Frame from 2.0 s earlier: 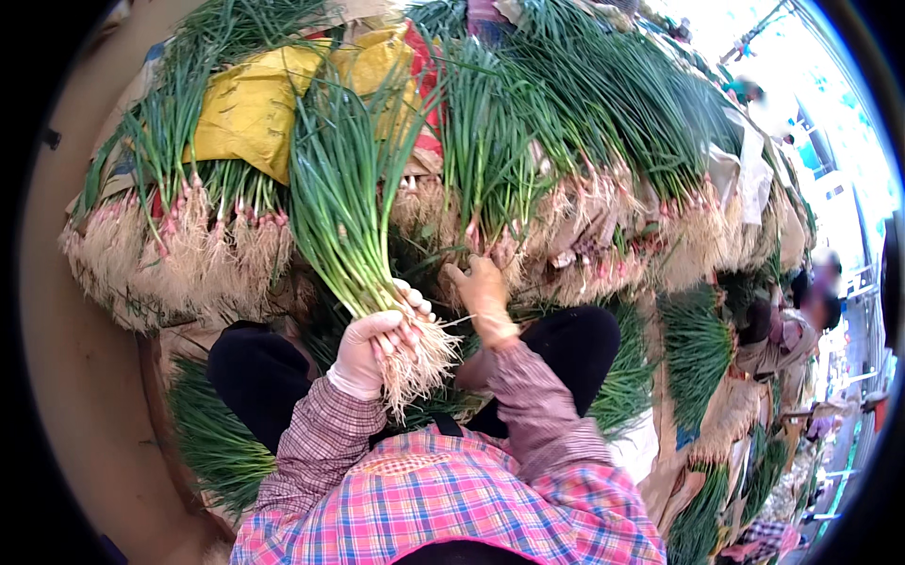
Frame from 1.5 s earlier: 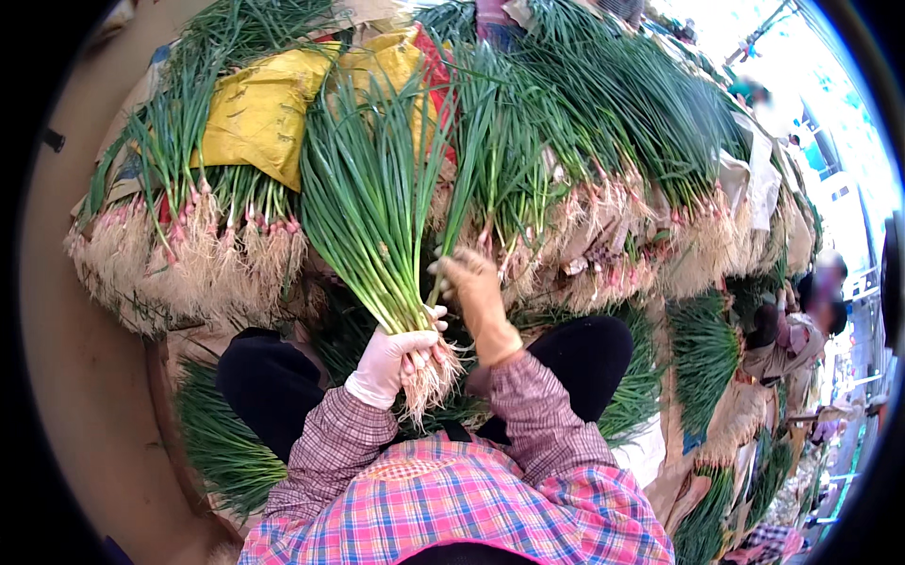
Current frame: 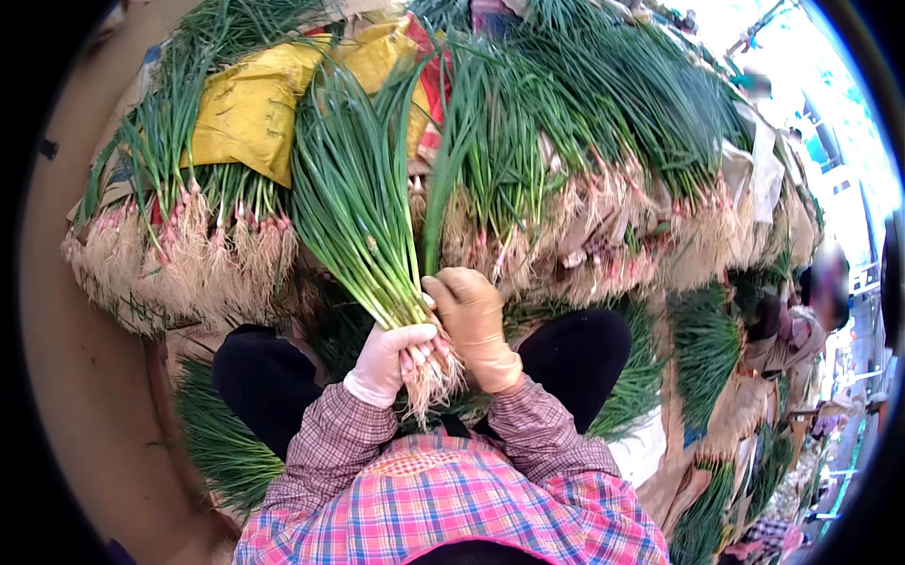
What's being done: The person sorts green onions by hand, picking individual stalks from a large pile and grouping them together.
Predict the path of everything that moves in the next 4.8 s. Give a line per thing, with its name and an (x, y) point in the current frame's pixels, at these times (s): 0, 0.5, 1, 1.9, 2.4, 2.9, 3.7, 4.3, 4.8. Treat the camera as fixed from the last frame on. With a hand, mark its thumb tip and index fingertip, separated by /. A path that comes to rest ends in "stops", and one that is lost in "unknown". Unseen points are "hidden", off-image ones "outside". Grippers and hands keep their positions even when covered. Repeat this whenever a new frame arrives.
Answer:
bunch of green onions: (376, 261) (363, 270) (347, 273) (351, 276) (363, 277) (355, 278) (355, 278) (370, 275) (355, 277)
green onion stalk: (438, 205) (431, 215) (397, 219) hidden hidden hidden hidden hidden hidden
green onion stalk: hidden hidden hidden (469, 184) (418, 223) (399, 228) (400, 237) (415, 234) (410, 233)
green onion stalk: hidden hidden hidden hidden hidden (471, 182) (445, 221) (452, 219) (450, 226)
left hand: (426, 328)/(431, 307) (414, 336)/(419, 307) (388, 332)/(398, 288) (398, 338)/(404, 296) (414, 339)/(418, 310) (399, 338)/(407, 296) (408, 339)/(414, 303) (423, 336)/(429, 321) (404, 342)/(408, 304)
right hand: (432, 278)/(443, 279) (433, 257)/(417, 260) (474, 225)/(478, 230) (470, 235)/(481, 235) (429, 267)/(427, 270) (472, 241)/(475, 246) (462, 253)/(443, 249) (432, 277)/(440, 275) (460, 274)/(458, 279)

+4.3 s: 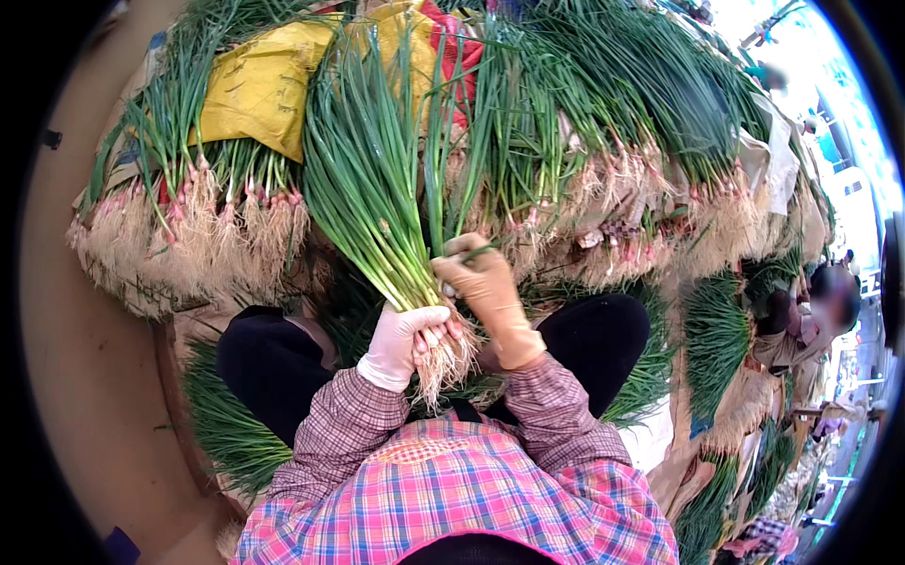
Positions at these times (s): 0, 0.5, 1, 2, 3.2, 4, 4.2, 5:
bunch of green onions: (385, 247) (370, 248) (345, 254) (370, 245) (374, 236) (365, 244) stops
thin green onion stalk: hidden hidden (518, 120) (529, 162) hidden hidden hidden hidden
green onion stalk: hidden hidden hidden hidden (497, 171) (467, 162) (455, 194) hidden
left hand: (439, 311)/(445, 295) (419, 316)/(424, 277) (380, 320)/(406, 244) (422, 312)/(435, 263) (418, 311)/(430, 262) (408, 314)/(427, 261) stops
right hand: (449, 250)/(457, 248) (477, 249)/(474, 254) (527, 152)/(525, 160) (543, 208)/(555, 200) (653, 323)/(661, 313) (465, 218)/(469, 201) (454, 256)/(449, 238) (516, 220)/(529, 210)

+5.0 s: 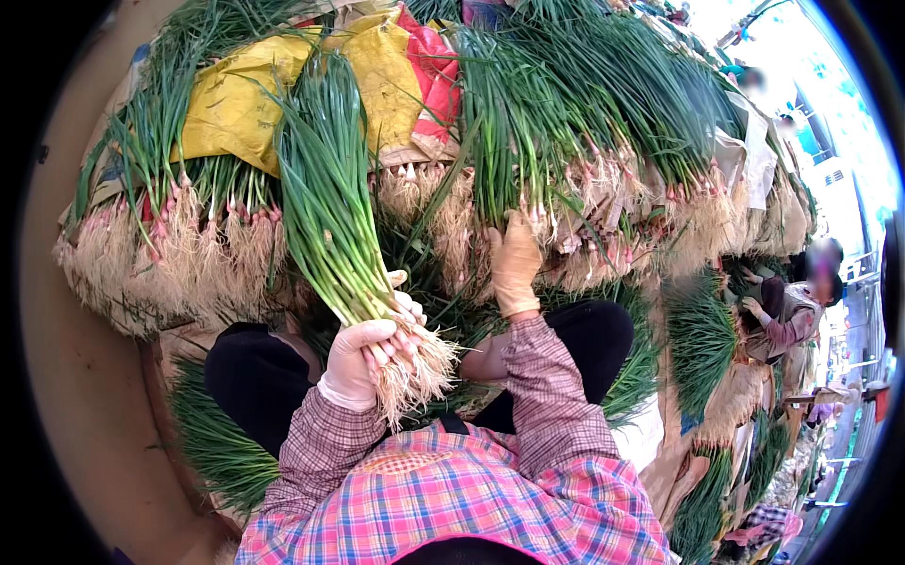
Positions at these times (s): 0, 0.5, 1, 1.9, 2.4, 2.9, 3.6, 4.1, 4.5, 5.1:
bunch of green onions: (345, 261) (361, 258) (359, 261) (364, 259) (364, 257) (330, 261) (369, 255) (344, 262) (363, 259) (345, 255)
green onion stalk: (495, 169) (441, 203) (419, 218) hidden hidden hidden hidden hidden hidden hidden
green onion stalk: hidden hidden (485, 192) (443, 209) (439, 213) (388, 206) hidden hidden hidden hidden
green onion stalk: hidden hidden hidden hidden hidden (529, 141) (455, 199) (388, 200) hidden hidden
green onion stalk: hidden hidden hidden hidden hidden hidden hidden (481, 174) (441, 198) (437, 199)
left hand: (388, 325)/(405, 274) (412, 325)/(425, 295) (400, 328)/(411, 301) (405, 325)/(420, 296) (411, 324)/(420, 292) (363, 331)/(380, 268) (410, 322)/(428, 288) (377, 325)/(398, 269) (407, 319)/(424, 282) (378, 324)/(400, 274)
right hand: (498, 230)/(510, 220) (419, 270)/(426, 267) (440, 262)/(442, 273) (428, 259)/(416, 255) (439, 252)/(436, 256) (520, 186)/(511, 187) (447, 229)/(431, 226) (446, 237)/(461, 240) (426, 235)/(418, 230) (404, 252)/(405, 253)

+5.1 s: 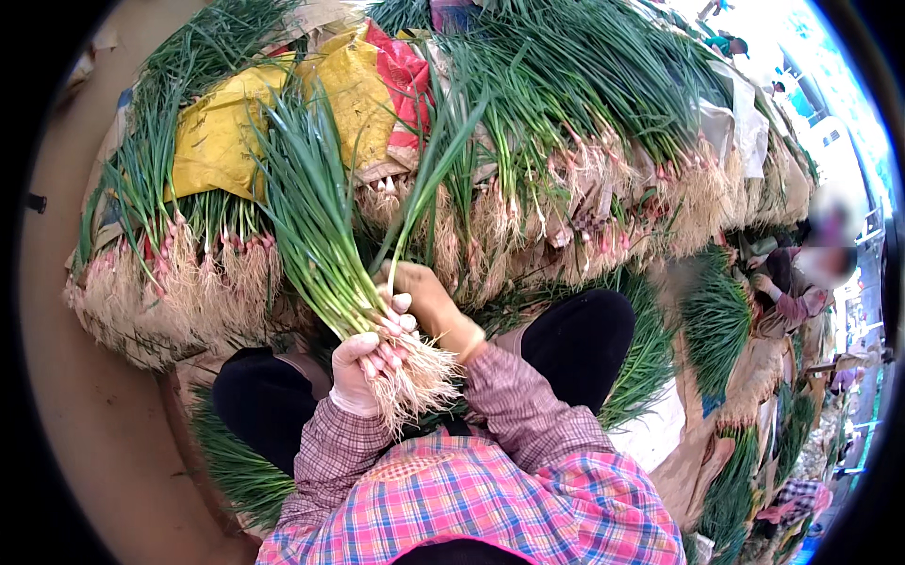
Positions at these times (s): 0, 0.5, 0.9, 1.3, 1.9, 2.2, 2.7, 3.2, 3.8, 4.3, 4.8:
bunch of green onions: (331, 275) (347, 276) (352, 275) (300, 282) (335, 278) (328, 280) (347, 277) (343, 278) (330, 273) (320, 279) (345, 273)
green onion stalk: hidden (456, 184) (427, 208) (363, 211) (363, 205) (360, 207) (376, 206) (381, 208) hidden hidden hidden
green onion stalk: hidden hidden hidden hidden (444, 191) (440, 212) (426, 218) (418, 213) (424, 205) (401, 213) hidden
left hand: (368, 338)/(387, 287) (400, 333)/(411, 290) (399, 335)/(410, 296) (344, 358)/(351, 308) (378, 337)/(388, 280) (373, 337)/(385, 280) (392, 332)/(403, 292) (396, 333)/(409, 293) (372, 334)/(391, 292) (350, 355)/(365, 304) (389, 330)/(399, 278)
right hand: (394, 264)/(395, 266) (455, 251)/(460, 249) (419, 256)/(399, 255) (430, 261)/(434, 258) (438, 256)/(446, 258) (432, 268)/(428, 266) (415, 271)/(419, 272) (421, 238)/(406, 246) (421, 244)/(401, 248) (419, 241)/(415, 257) (510, 175)/(512, 179)

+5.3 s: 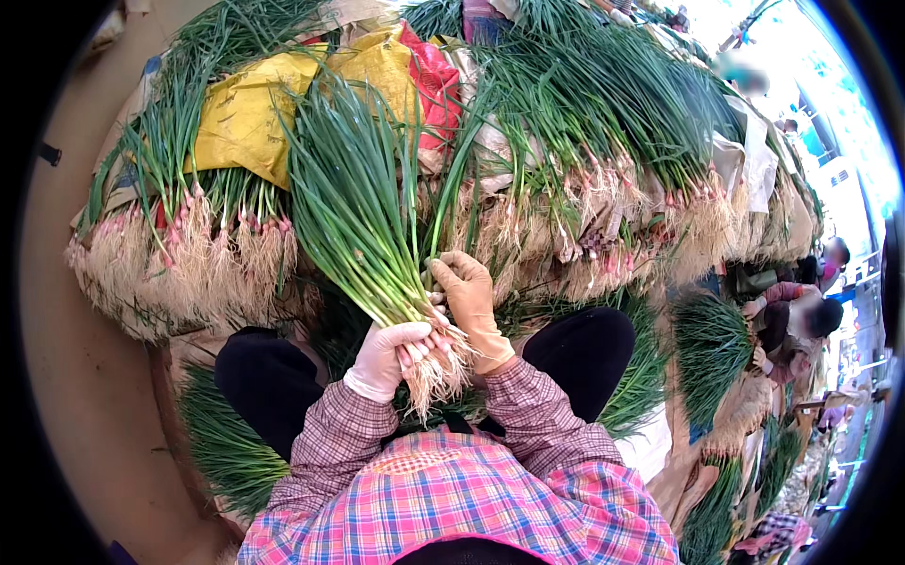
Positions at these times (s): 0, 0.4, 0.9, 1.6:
bunch of green onions: (376, 263) (377, 263) (364, 267) (355, 271)
green onion stalk: (448, 198) (450, 215) (443, 207) (411, 204)
left hand: (422, 327)/(436, 300) (420, 329)/(435, 302) (399, 330)/(417, 291) (383, 334)/(401, 271)
right hand: (434, 261)/(434, 268) (446, 284)/(442, 286) (435, 242)/(426, 250) (531, 208)/(523, 211)

